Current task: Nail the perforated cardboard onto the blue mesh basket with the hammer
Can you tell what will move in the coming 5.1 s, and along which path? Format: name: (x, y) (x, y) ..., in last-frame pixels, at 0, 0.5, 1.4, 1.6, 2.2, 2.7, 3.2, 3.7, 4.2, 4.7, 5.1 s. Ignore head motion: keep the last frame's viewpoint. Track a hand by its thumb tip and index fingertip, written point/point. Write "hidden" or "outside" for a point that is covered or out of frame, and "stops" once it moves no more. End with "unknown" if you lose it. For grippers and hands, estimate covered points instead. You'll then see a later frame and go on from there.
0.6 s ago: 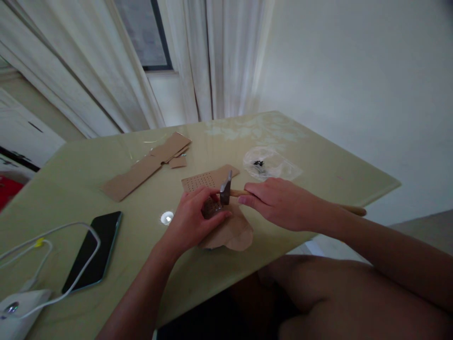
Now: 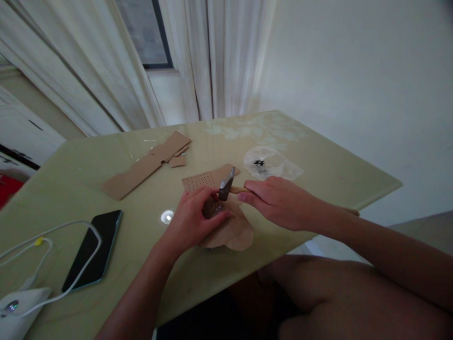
wooden-handled hammer: (236, 190) (234, 196) (230, 196) (231, 196) (220, 201) (214, 208) (241, 197) (234, 196) (216, 202) (252, 170) (236, 171)
perforated cardboard sheet: (221, 209) (221, 209) (221, 209) (221, 209) (214, 212) (214, 211) (213, 211) (213, 212) (211, 214) (212, 213) (212, 210)
left hand: (229, 211)/(223, 196) (229, 212)/(223, 197) (181, 182)/(183, 171) (187, 191)/(181, 181) (200, 196)/(202, 189) (203, 197)/(206, 191) (204, 195)/(205, 191) (204, 195)/(205, 191) (202, 196)/(205, 191) (204, 196)/(210, 199) (197, 196)/(200, 202)
right hand: (237, 195)/(251, 203) (236, 199)/(250, 206) (233, 202)/(242, 207) (233, 200)/(244, 207) (221, 206)/(233, 213) (216, 215)/(231, 213) (241, 202)/(253, 206) (234, 200)/(247, 210) (216, 209)/(229, 212) (251, 173)/(258, 183) (240, 174)/(240, 176)

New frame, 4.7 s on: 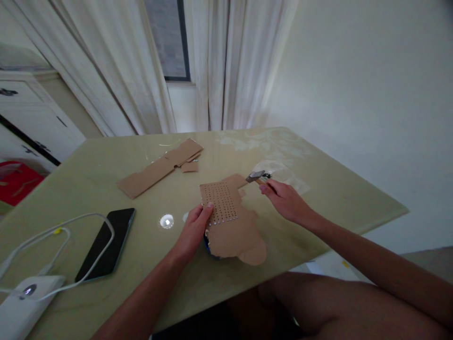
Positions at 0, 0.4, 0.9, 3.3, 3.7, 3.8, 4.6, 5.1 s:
wooden-handled hammer: (262, 182) (245, 182) (244, 187) (246, 186) (244, 186) (244, 186) hidden hidden
perforated cardboard sheet: (229, 218) (224, 216) (226, 216) (223, 221) (220, 218) (219, 216) (225, 198) (226, 198)
left hand: (216, 202)/(220, 206) (209, 201)/(209, 208) (210, 200)/(212, 212) (201, 200)/(202, 213) (195, 197)/(204, 204) (193, 197)/(203, 202) (201, 202)/(207, 206) (205, 205)/(211, 214)
right hand: (261, 185)/(266, 196) (248, 185)/(248, 186) (243, 190)/(243, 189) (246, 189)/(245, 187) (247, 180)/(241, 200) (236, 197)/(242, 211) (236, 196)/(230, 198) (236, 194)/(231, 198)

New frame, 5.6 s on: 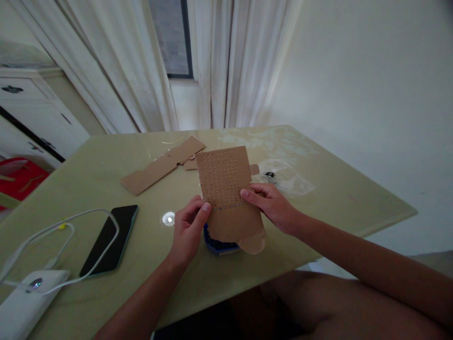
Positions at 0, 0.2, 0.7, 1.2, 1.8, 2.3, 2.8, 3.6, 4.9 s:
left hand: (207, 203)/(214, 212) (198, 200)/(212, 205) (201, 201)/(210, 201) (208, 204)/(212, 209) (214, 209)/(213, 210) (215, 211)/(215, 211) (213, 212)/(217, 212) (211, 211)/(215, 214) (209, 210)/(213, 216)
right hand: (240, 192)/(234, 198) (240, 191)/(235, 198) (244, 186)/(238, 194) (245, 186)/(237, 194) (247, 185)/(238, 193) (242, 202)/(240, 195) (243, 203)/(241, 193) (243, 195)/(236, 192) (235, 204)/(233, 194)

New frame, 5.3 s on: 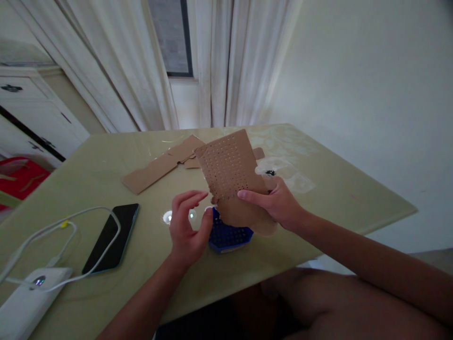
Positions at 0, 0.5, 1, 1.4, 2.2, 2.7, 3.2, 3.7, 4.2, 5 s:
perforated cardboard sheet: (234, 183) (235, 181) (240, 177) (239, 178) (226, 192) (223, 193) (223, 192) (233, 184) (225, 187) (236, 184)
small metal nail: (214, 198) (215, 213) (182, 199) (178, 199) stops
small metal nail: hidden hidden hidden hidden hidden hidden hidden (219, 200) (218, 209) (182, 190)
left hand: (211, 207)/(209, 194) (207, 213)/(211, 216) (184, 199)/(182, 197) (178, 198)/(176, 197) (211, 207)/(214, 208) (211, 211)/(212, 217) (210, 212)/(212, 222) (205, 203)/(206, 196) (214, 209)/(217, 210) (182, 191)/(179, 194)
right hand: (238, 196)/(237, 186) (236, 196)/(238, 192) (242, 189)/(242, 183) (243, 192)/(241, 184) (237, 205)/(232, 190) (236, 207)/(231, 196) (235, 210)/(231, 199) (237, 199)/(236, 189) (232, 205)/(235, 202) (239, 195)/(237, 187)

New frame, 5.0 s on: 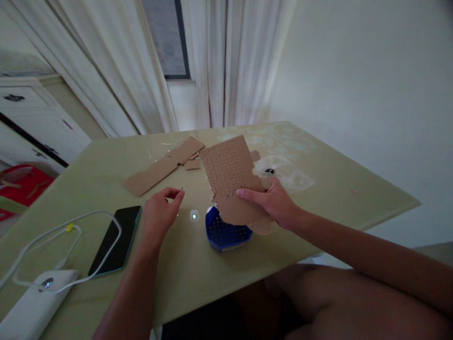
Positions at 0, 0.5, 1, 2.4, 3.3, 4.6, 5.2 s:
perforated cardboard sheet: (234, 183) (232, 185) (228, 188) (216, 195) (225, 187) (218, 192) (217, 191)
small metal nail: (182, 191) (181, 200) hidden (181, 201) stops
small metal nail: hidden hidden hidden hidden (223, 207) (218, 215) (218, 216)
left hand: (182, 192)/(180, 195) (181, 200)/(181, 203) (201, 197)/(202, 194) (211, 215)/(214, 222) (216, 210)/(218, 206) (211, 214)/(214, 218) (212, 214)/(214, 218)
right hand: (237, 193)/(236, 186) (236, 197)/(235, 186) (235, 201)/(233, 190) (231, 214)/(228, 205) (230, 204)/(234, 199) (225, 214)/(231, 210) (225, 214)/(230, 209)

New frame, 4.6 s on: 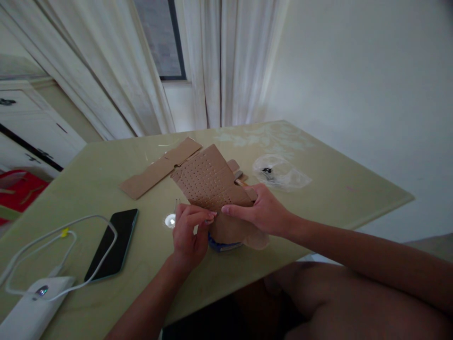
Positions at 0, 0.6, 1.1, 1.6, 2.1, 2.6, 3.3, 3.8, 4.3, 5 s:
perforated cardboard sheet: (214, 193) (213, 192) (212, 192) (228, 184) (226, 186) (227, 187) (222, 190) (213, 200) (209, 202) (217, 191)
small metal nail: (215, 216) (215, 217) (213, 219) (181, 189) (179, 202) (174, 201) (169, 205) stops
left hand: (208, 216)/(211, 219) (209, 216)/(212, 220) (206, 216)/(207, 222) (184, 189)/(180, 191) (182, 202)/(180, 203) (178, 199)/(173, 200) (208, 209)/(212, 211) (207, 214)/(209, 223) (207, 220)/(204, 230) (212, 214)/(215, 210)
right hand: (222, 215)/(228, 211) (222, 215)/(227, 210) (219, 215)/(224, 210) (230, 195)/(230, 185) (231, 200)/(232, 191) (230, 200)/(231, 191) (230, 203)/(226, 194) (226, 212)/(222, 201) (223, 217)/(219, 205) (221, 211)/(225, 202)

